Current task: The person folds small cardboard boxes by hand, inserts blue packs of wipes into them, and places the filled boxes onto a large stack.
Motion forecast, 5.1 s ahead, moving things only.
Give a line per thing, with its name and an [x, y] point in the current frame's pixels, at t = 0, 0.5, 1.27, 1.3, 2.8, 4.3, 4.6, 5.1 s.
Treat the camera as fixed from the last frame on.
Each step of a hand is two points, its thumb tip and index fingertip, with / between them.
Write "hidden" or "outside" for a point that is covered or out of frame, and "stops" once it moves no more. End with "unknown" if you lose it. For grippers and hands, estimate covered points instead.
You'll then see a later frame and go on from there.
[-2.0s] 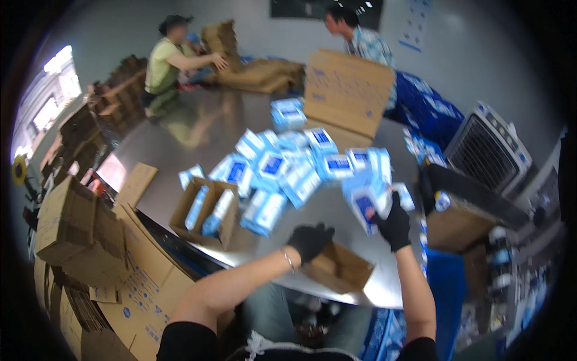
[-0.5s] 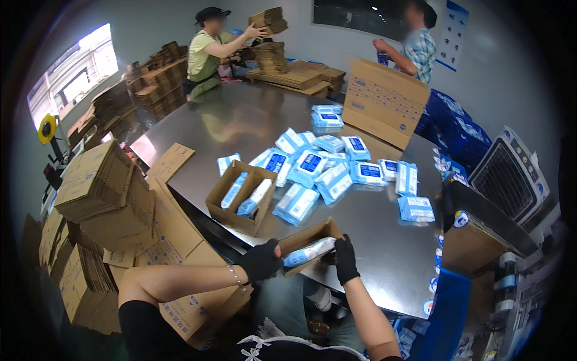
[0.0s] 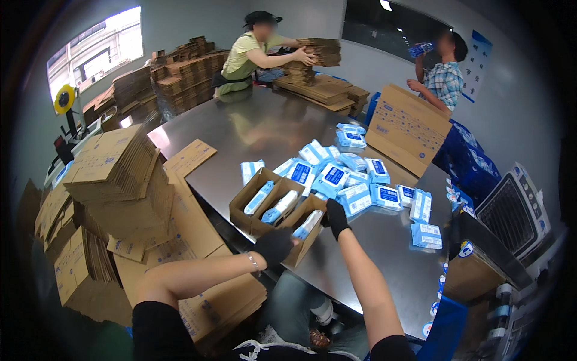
small cardboard box: [303, 230] [282, 225] [266, 216] stops
blue pack of wipes: [307, 225] [286, 219] [268, 214] stops
small cardboard box: [254, 199] [234, 191] [224, 183] stops
small cardboard box: [277, 209] [256, 211] [243, 198] stops
blue pack of wipes: [259, 198] [249, 187] [226, 186] stops
blue pack of wipes: [279, 207] [259, 207] [244, 197] stops
small cardboard box: hidden hidden [91, 160] [91, 160] [388, 280] [376, 260] stops
left hand: [298, 243]/[290, 238] [236, 204]/[239, 198] [150, 174]/[148, 149] [134, 176]/[133, 149] [382, 283]/[389, 267] [379, 254]/[382, 239] [381, 250]/[385, 240] [379, 263]/[390, 242]
right hand: [327, 200]/[322, 207] [305, 199]/[303, 202] [316, 228]/[315, 225] [316, 230]/[314, 229] [393, 290]/[410, 276] [385, 236]/[393, 234] [393, 239]/[394, 235] [389, 242]/[390, 237]

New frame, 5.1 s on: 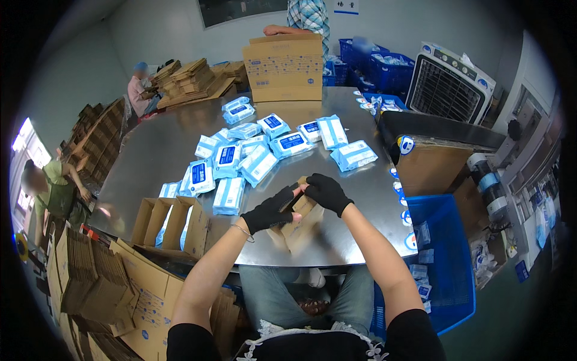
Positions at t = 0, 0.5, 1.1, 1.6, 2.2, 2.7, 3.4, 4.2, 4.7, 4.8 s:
small cardboard box: [298, 217] [304, 212] [298, 211] [282, 206] [261, 235] [247, 246] [273, 237] [260, 240] [217, 238] [206, 233]
blue pack of wipes: [229, 196] [229, 196] [229, 196] [229, 196] [229, 196] [237, 206] [323, 189] [258, 241] [225, 234] [211, 231]
left hand: [298, 216]/[301, 189] [303, 222]/[302, 190] [307, 218]/[302, 191] [291, 235]/[296, 228] [245, 221]/[248, 214] [254, 210]/[253, 206] [259, 209]/[262, 209] [247, 217]/[255, 213] [199, 235]/[198, 232] [188, 237]/[183, 229]
right hand: [304, 188]/[305, 183] [307, 190]/[327, 177] [308, 195]/[326, 187] [307, 222]/[305, 207] [254, 192]/[248, 178] [253, 199]/[238, 189] [334, 203]/[333, 182] [282, 234]/[272, 216] [243, 214]/[243, 210] [224, 209]/[224, 206]

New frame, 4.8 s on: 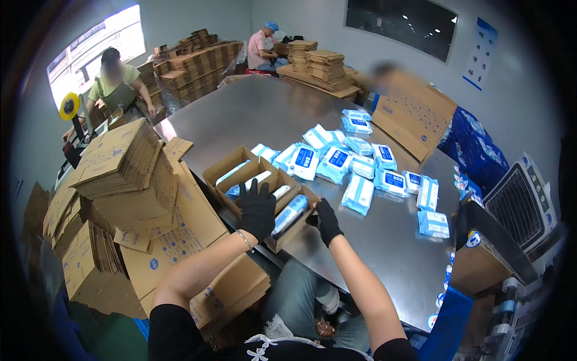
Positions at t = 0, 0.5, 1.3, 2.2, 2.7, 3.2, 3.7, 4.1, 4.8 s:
small cardboard box: [279, 193] [260, 201] stops
blue pack of wipes: [280, 192] [259, 197] stops
small cardboard box: [293, 218] [281, 217] [295, 234] stops
small cardboard box: hidden [105, 153] [87, 155] [412, 193] [407, 243] [386, 268] [396, 268] [398, 267] [389, 267]
left hand: [270, 209]/[270, 199] [219, 184]/[210, 165] [96, 170]/[85, 170] [354, 246]/[361, 243] [396, 263]/[388, 251] [393, 257]/[377, 236] [403, 257]/[405, 248] [404, 260]/[405, 248] [401, 255]/[401, 242]
right hand: [316, 205]/[314, 201] [286, 225]/[293, 220] [307, 234]/[305, 237] [395, 238]/[402, 214] [422, 261]/[419, 252] [393, 266]/[393, 258] [420, 268]/[424, 258] [420, 266]/[423, 261] [411, 249]/[416, 250]

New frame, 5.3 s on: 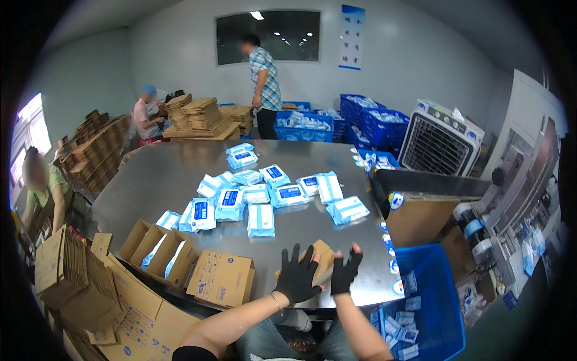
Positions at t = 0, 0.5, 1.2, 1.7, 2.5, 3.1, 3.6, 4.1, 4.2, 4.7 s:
small cardboard box: [221, 279] [221, 279] [221, 279] [221, 279] [221, 279] [221, 279] [222, 280] [227, 275] [218, 273] [195, 262]
blue pack of wipes: hidden hidden hidden hidden hidden hidden hidden hidden [220, 273] [192, 262]
small cardboard box: [313, 266] [308, 259] [291, 258] [294, 273] [306, 275] [294, 274] [305, 277] [303, 279] [300, 283] [216, 276]
blue pack of wipes: [261, 220] [261, 220] [261, 220] [258, 224] [363, 259] [291, 270] [301, 279] [301, 282] [301, 287] [212, 275]
left hand: [324, 287]/[320, 254] [313, 270]/[308, 251] [275, 247]/[267, 237] [276, 256]/[282, 241] [287, 253]/[294, 243] [274, 256]/[282, 240] [241, 282]/[212, 263] [236, 282]/[212, 253] [217, 272]/[206, 252] [181, 252]/[180, 249]
right hand: [335, 256]/[352, 247] [330, 259]/[342, 252] [296, 271]/[296, 262] [251, 235]/[256, 211] [367, 268]/[378, 245] [306, 282]/[301, 262] [322, 291]/[325, 284] [325, 291]/[322, 286] [322, 292]/[319, 287] [234, 271]/[229, 265]

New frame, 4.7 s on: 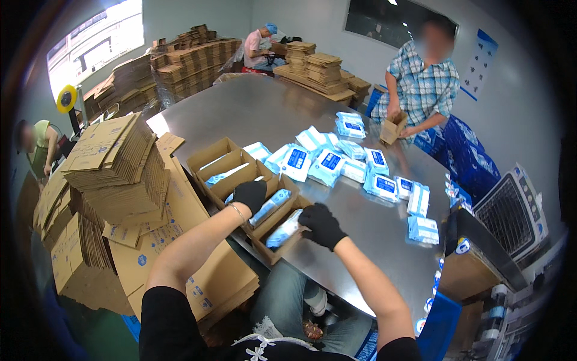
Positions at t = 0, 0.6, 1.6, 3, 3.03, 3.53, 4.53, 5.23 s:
small cardboard box: [245, 188] [241, 184] [207, 154] stops
blue pack of wipes: [232, 197] [247, 179] hidden hidden hidden hidden hidden hidden
small cardboard box: [212, 159] [211, 155] [191, 129] stops
small cardboard box: [226, 174] [227, 167] [198, 141] stops
blue pack of wipes: [226, 174] [235, 164] [188, 147] stops
small cardboard box: [270, 207] [258, 199] [216, 167] [220, 170] stops
blue pack of wipes: [270, 207] [255, 197] [213, 162] hidden hidden [221, 166] stops
small cardboard box: [284, 231] [274, 224] [230, 187] [234, 191] stops
blue pack of wipes: [285, 229] [270, 222] [225, 179] hidden hidden [232, 185] stops
small cardboard box: hidden [104, 143] [99, 148] [359, 270] [359, 271] [354, 263] [351, 265] [348, 272]
left hand: [259, 191]/[260, 187] [241, 186]/[237, 163] [102, 174]/[109, 151] [355, 262]/[352, 240] [354, 264]/[353, 240] [365, 253]/[359, 240] [362, 254]/[365, 233] [356, 273]/[351, 241]
right hand: [305, 234]/[304, 226] [289, 224]/[287, 211] [248, 204]/[243, 180] [373, 262]/[381, 245] [378, 261]/[389, 243] [375, 248]/[379, 248] [382, 239]/[386, 233] [361, 265]/[376, 253]

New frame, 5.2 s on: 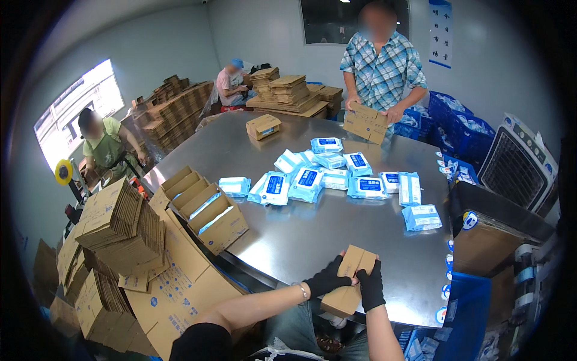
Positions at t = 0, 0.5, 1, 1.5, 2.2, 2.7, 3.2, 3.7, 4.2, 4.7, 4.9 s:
small cardboard box: [349, 281] [347, 267] [338, 263] [340, 270] [350, 270] [347, 274] [316, 257] [244, 234] [240, 237] stops
blue pack of wipes: [421, 218] [421, 218] [421, 218] [416, 221] [400, 244] [351, 261] [315, 260] [243, 233] stops
small cardboard box: hidden hidden hidden hidden hidden hidden [106, 204] [106, 204] [105, 206] [191, 225] [332, 276]
left hand: [353, 280]/[345, 250] [343, 265]/[343, 248] [317, 229]/[319, 230] [312, 250]/[321, 244] [329, 248]/[332, 238] [328, 248]/[323, 245] [283, 246]/[280, 242] [219, 237]/[210, 236] [118, 228]/[121, 213] [230, 307]/[232, 300] [323, 330]/[328, 329]
right hand: [359, 272]/[375, 256] [374, 267]/[378, 262] [348, 271]/[349, 256] [427, 223]/[425, 212] [405, 256]/[409, 237] [359, 276]/[359, 248] [337, 288]/[349, 257] [300, 285]/[301, 271] [354, 293]/[354, 289] [346, 295]/[345, 305] [367, 283]/[364, 287]

